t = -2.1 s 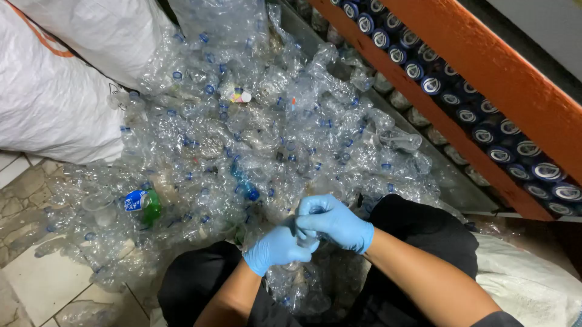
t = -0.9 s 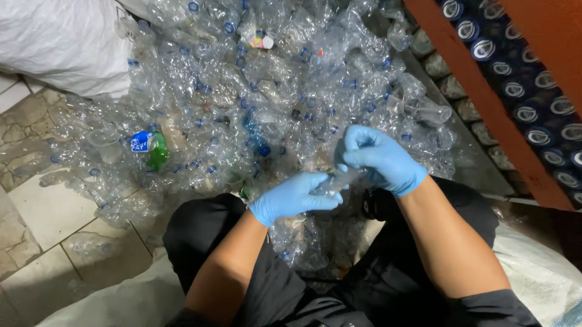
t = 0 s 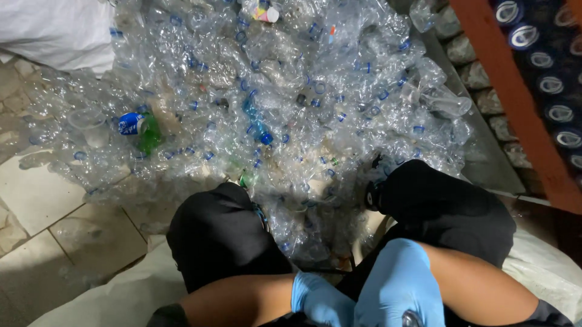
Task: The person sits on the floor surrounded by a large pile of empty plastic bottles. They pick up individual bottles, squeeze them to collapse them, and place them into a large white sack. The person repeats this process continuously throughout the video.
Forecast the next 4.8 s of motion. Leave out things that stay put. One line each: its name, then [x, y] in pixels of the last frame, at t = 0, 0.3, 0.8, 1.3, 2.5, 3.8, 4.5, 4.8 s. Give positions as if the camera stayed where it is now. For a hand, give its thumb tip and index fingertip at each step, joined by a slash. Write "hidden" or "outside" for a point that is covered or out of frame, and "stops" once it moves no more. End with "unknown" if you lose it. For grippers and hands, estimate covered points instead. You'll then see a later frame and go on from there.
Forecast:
crumpled clear plastic bottle: [354, 197] [350, 178] [339, 148] [336, 177] outside hidden hidden hidden
left hand: outside/[329, 325] [342, 221]/[322, 209] [324, 174]/[325, 166] [342, 220]/[352, 201] [323, 195]/[318, 181] [309, 192]/[300, 176] [299, 165]/[291, 154] [310, 177]/[299, 128]
right hand: [428, 326]/[409, 320] [354, 145]/[354, 138] [332, 118]/[343, 118] [328, 175]/[320, 159] outside [576, 221]/outside [351, 153]/[357, 145] [333, 141]/[335, 136]

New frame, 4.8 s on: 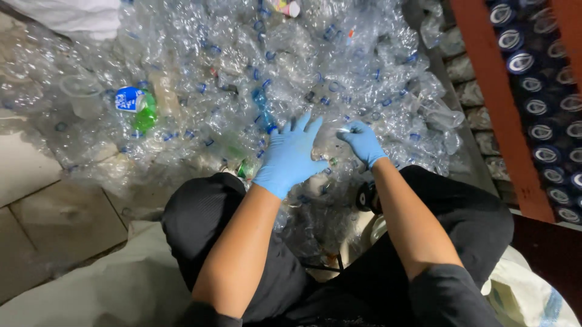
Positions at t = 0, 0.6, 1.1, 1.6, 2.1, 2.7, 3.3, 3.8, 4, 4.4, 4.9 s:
clear plastic cup: [335, 138] [347, 153] [329, 153] [331, 148] [344, 142] [334, 164] outside hidden hidden hidden hidden
left hand: [327, 166]/[320, 117] [340, 157]/[348, 140] [323, 146]/[326, 135] [336, 150]/[341, 132] [353, 151]/[352, 128] [345, 140]/[342, 155] [322, 165]/[321, 161] [310, 178]/[304, 174] [310, 182]/[303, 177] [303, 180]/[297, 172] [316, 178]/[307, 165]
right hand: [338, 138]/[340, 133] [350, 174]/[363, 122] [327, 172]/[327, 133] [325, 164]/[327, 131] [340, 143]/[342, 144] [330, 171]/[344, 171] outside [468, 306]/outside [470, 312]/[476, 321] [490, 289]/[499, 285] [517, 307]/[519, 303]

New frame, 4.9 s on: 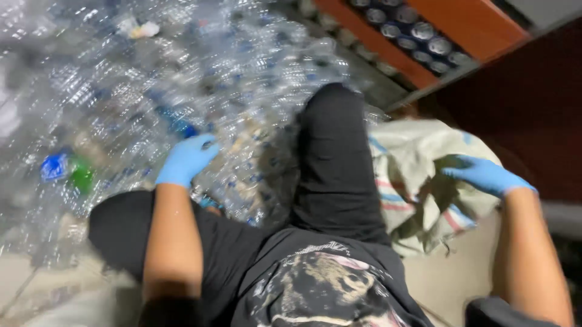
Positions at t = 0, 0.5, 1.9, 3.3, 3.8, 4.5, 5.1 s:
clear bottle with blue neck ring: hidden hidden [221, 103] [241, 112] [238, 121] [227, 109] [239, 116]
left hand: [218, 145]/[213, 141] [184, 127]/[184, 127] [227, 132]/[198, 100] [256, 128]/[247, 118] [251, 140]/[272, 141] [239, 116]/[252, 116] [252, 128]/[249, 125]
right hand: [435, 161]/[446, 159] [272, 51]/[266, 35] [235, 83]/[230, 68] [221, 93]/[217, 78] [244, 112]/[219, 102] [222, 86]/[209, 81] [221, 106]/[219, 98]

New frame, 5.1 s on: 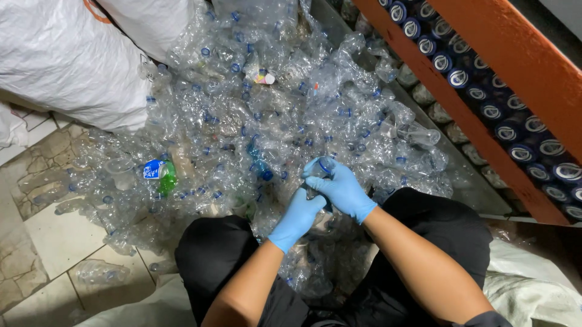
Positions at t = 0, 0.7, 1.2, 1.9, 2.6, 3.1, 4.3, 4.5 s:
clear bottle with blue neck ring: [318, 189] [319, 201] [322, 205] [318, 203] outside outside hidden hidden
left hand: [326, 202]/[324, 197] [337, 209]/[335, 208] [339, 220]/[340, 216] [332, 210]/[335, 202] [305, 228]/[304, 212] [298, 232]/[294, 219] [288, 182]/[279, 164] [289, 175]/[278, 156]
right hand: [306, 178]/[308, 169] [307, 195]/[294, 170] [306, 192]/[309, 188] [304, 186]/[309, 180] outside outside [403, 152]/[406, 135] [379, 167]/[388, 158]

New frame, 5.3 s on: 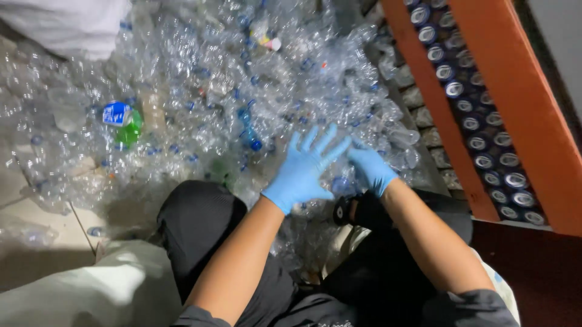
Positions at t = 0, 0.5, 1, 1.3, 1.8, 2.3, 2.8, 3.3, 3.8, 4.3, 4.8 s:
clear bottle with blue neck ring: [344, 177] [302, 156] [293, 164] [310, 183] [292, 154] [299, 162] [297, 182] [327, 243] [298, 192] [300, 174] [300, 199]
left hand: [331, 193]/[348, 140] [306, 141]/[312, 140] [305, 136]/[305, 137] [319, 156]/[319, 160] [278, 123]/[276, 126] [308, 143]/[305, 142] [320, 183]/[312, 180] [344, 239]/[337, 234] [309, 179]/[310, 176] [303, 160]/[298, 161] [323, 190]/[314, 187]
right hand: [333, 150]/[343, 136] [303, 186]/[316, 146] [299, 196]/[299, 161] [319, 222]/[299, 215] [308, 177]/[313, 141] [303, 162]/[309, 158] [292, 196]/[291, 191] [298, 243]/[292, 231] [292, 204]/[293, 186] [302, 177]/[307, 147] [289, 206]/[286, 200]

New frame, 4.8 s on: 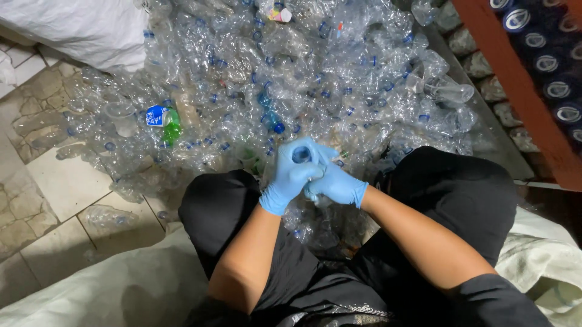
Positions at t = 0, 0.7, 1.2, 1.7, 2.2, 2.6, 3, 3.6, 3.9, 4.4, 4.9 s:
clear bottle with blue neck ring: [314, 177] [326, 198] [333, 167] outside [515, 299] hidden hidden hidden hidden hidden hidden
clear bottle with red neck ring: hidden hidden hidden hidden hidden hidden hidden hidden [325, 126] [330, 148] [354, 193]
left hand: [326, 169]/[317, 166] [332, 195]/[327, 188] [330, 147]/[334, 137] [319, 155]/[323, 145] [323, 170]/[325, 161] [324, 172]/[328, 159] [307, 134]/[310, 121] [297, 115]/[292, 96] [306, 126]/[300, 113] [348, 161]/[347, 156] [341, 193]/[364, 187]
right hand: [310, 184]/[307, 178] [324, 227]/[318, 216] [335, 179]/[339, 151] outside [527, 303]/[554, 298] outside [455, 102]/[458, 78] [316, 139]/[321, 136] [336, 139]/[339, 141] [365, 177]/[361, 149] [354, 176]/[347, 148]

